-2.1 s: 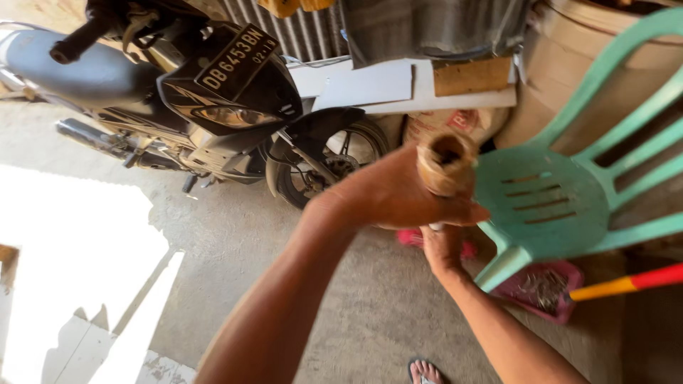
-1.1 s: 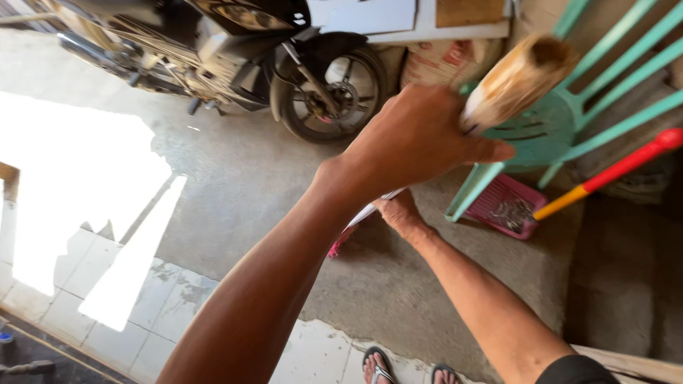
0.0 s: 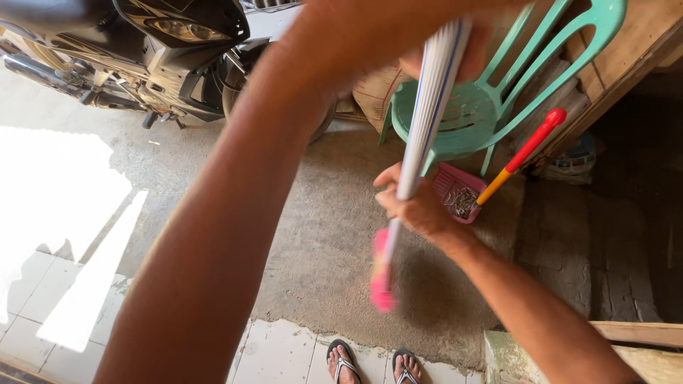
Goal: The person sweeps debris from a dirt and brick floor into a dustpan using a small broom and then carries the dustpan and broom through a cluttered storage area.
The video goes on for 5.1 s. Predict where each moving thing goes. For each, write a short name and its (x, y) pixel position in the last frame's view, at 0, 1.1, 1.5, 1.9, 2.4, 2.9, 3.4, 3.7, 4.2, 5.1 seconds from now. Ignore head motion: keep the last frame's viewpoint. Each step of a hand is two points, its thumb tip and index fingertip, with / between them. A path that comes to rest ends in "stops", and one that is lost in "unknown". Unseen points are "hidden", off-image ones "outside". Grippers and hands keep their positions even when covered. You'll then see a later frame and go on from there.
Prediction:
broom with pink bristles and striped handle: (407, 190) (428, 295) (468, 317) (553, 208) (622, 152) outside outside outside outside (482, 107)
pink dustpan with red and orange handle: (462, 196) (462, 196) (462, 196) (462, 196) (462, 196) (462, 196) (458, 183) (473, 173) (485, 234) (353, 169)
right hand: (377, 197)/(378, 187) (396, 302)/(391, 275) (446, 301)/(438, 280) (511, 217)/(507, 197) (585, 177)/(589, 166) outside outside outside outside (469, 87)/(468, 80)

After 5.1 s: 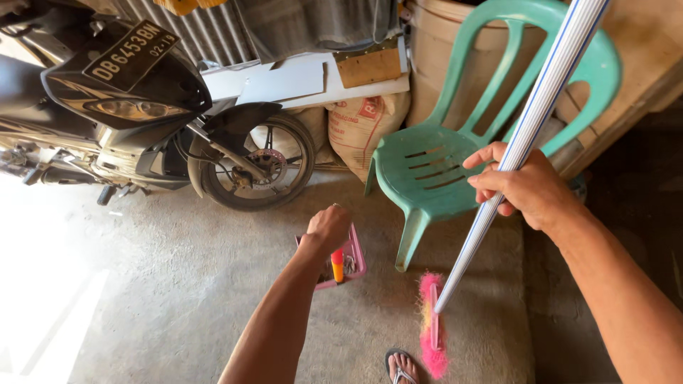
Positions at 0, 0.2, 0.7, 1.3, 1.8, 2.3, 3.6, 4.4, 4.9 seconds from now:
broom with pink bristles and striped handle: (493, 205) (468, 172) (458, 155) (522, 183) (614, 181) outside outside outside outside
pink dustpan with red and orange handle: (339, 261) (338, 215) (354, 200) stops
left hand: (342, 231)/(344, 230) (333, 212)/(334, 209) (319, 198)/(326, 185) (606, 65)/outside outside outside outside outside outside
right hand: (475, 182)/(471, 170) (449, 160)/(445, 152) (437, 149)/(433, 146) (493, 173)/(486, 160) (547, 204)/(551, 206) (616, 169)/(604, 161) outside outside outside

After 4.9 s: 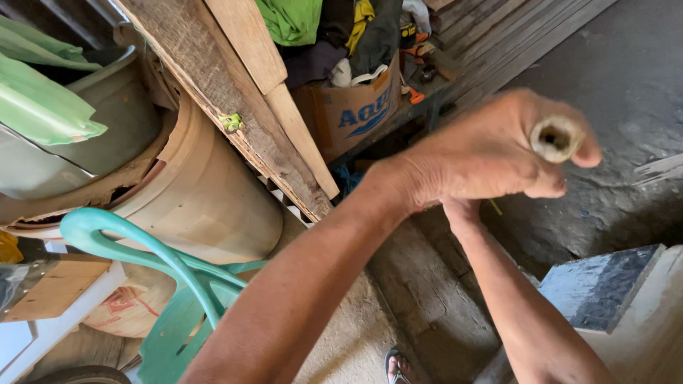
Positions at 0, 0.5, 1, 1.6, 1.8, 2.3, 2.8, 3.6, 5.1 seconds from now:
broom with pink bristles and striped handle: (553, 139) (453, 242) (444, 201) (426, 235) (375, 279) outside outside (517, 364) (558, 154)
left hand: (575, 180)/(606, 144) (527, 158)/(539, 138) (508, 95)/(528, 58) (489, 276)/(517, 208) unknown
right hand: (435, 171)/(447, 162) (434, 232)/(434, 227) (428, 198)/(433, 191) (410, 201)/(418, 195) (344, 270)/(355, 253) outside outside (488, 265)/(491, 254) (521, 180)/(519, 174)

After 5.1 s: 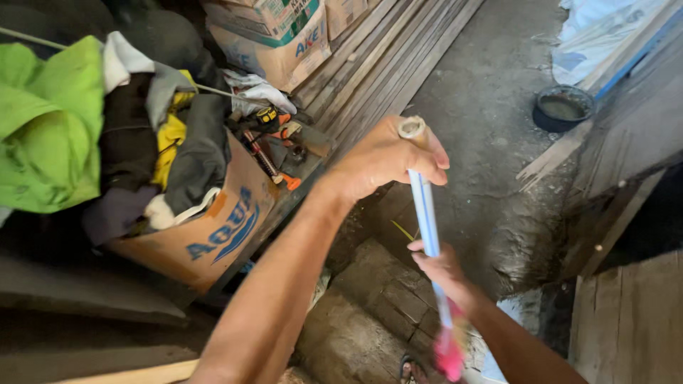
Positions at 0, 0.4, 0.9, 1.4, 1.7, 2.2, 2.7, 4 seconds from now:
broom with pink bristles and striped handle: (431, 245) (406, 177) (309, 241) (258, 325) (263, 335) outside outside outside
left hand: (439, 175)/(440, 166) (463, 112)/(469, 91) (217, 73)/(231, 91) (212, 254)/(199, 266) (240, 321)/(223, 317) outside outside outside
right hand: (416, 255)/(412, 249) (380, 183)/(386, 180) (314, 253)/(327, 239) (282, 359)/(287, 356) (293, 357)/(297, 351) outside outside outside

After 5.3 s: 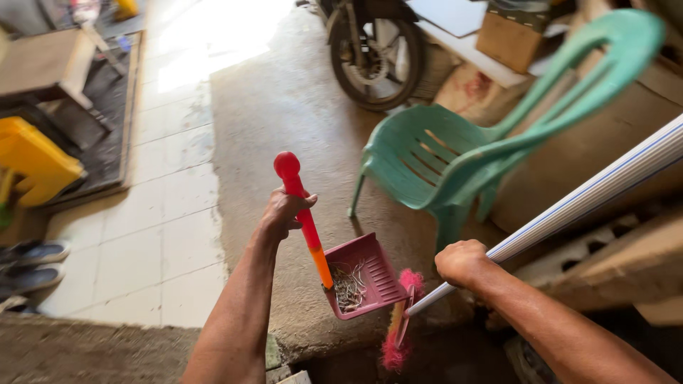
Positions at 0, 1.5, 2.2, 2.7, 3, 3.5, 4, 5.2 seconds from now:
broom with pink bristles and striped handle: (493, 256) outside outside outside outside outside outside outside
pink dustpan with red and orange handle: (356, 277) outside outside outside outside outside outside outside
left hand: (316, 195)/(307, 197) outside outside outside outside outside outside outside
right hand: (461, 277)/(456, 273) outside outside outside outside outside outside outside

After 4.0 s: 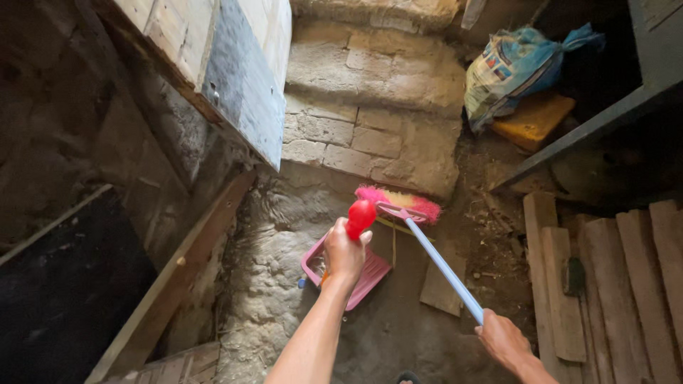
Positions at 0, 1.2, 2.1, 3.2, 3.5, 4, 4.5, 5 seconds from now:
broom with pink bristles and striped handle: (448, 273) (396, 264) (513, 269) (550, 309) (530, 318) (522, 318) (551, 343) (541, 309)
pink dustpan with red and orange handle: (357, 274) (334, 294) (430, 280) (475, 284) (478, 284) (469, 285) (453, 287) (444, 275)
thin yellow-green stick: hidden (348, 280) (414, 275) (435, 273) (438, 272) (431, 271) (421, 274) (413, 267)
left hand: (368, 234)/(353, 228) (320, 272)/(308, 264) (422, 263)/(410, 250) (475, 253)/(466, 237) (477, 261)/(468, 243) (470, 258)/(462, 241) (456, 256)/(445, 241) (448, 241)/(438, 228)
right hand: (477, 330)/(487, 325) (445, 298)/(454, 291) (541, 317)/(546, 322) (574, 373)/(577, 379) (547, 364)/(544, 377) (528, 362)/(530, 376) outside (556, 369)/(558, 371)

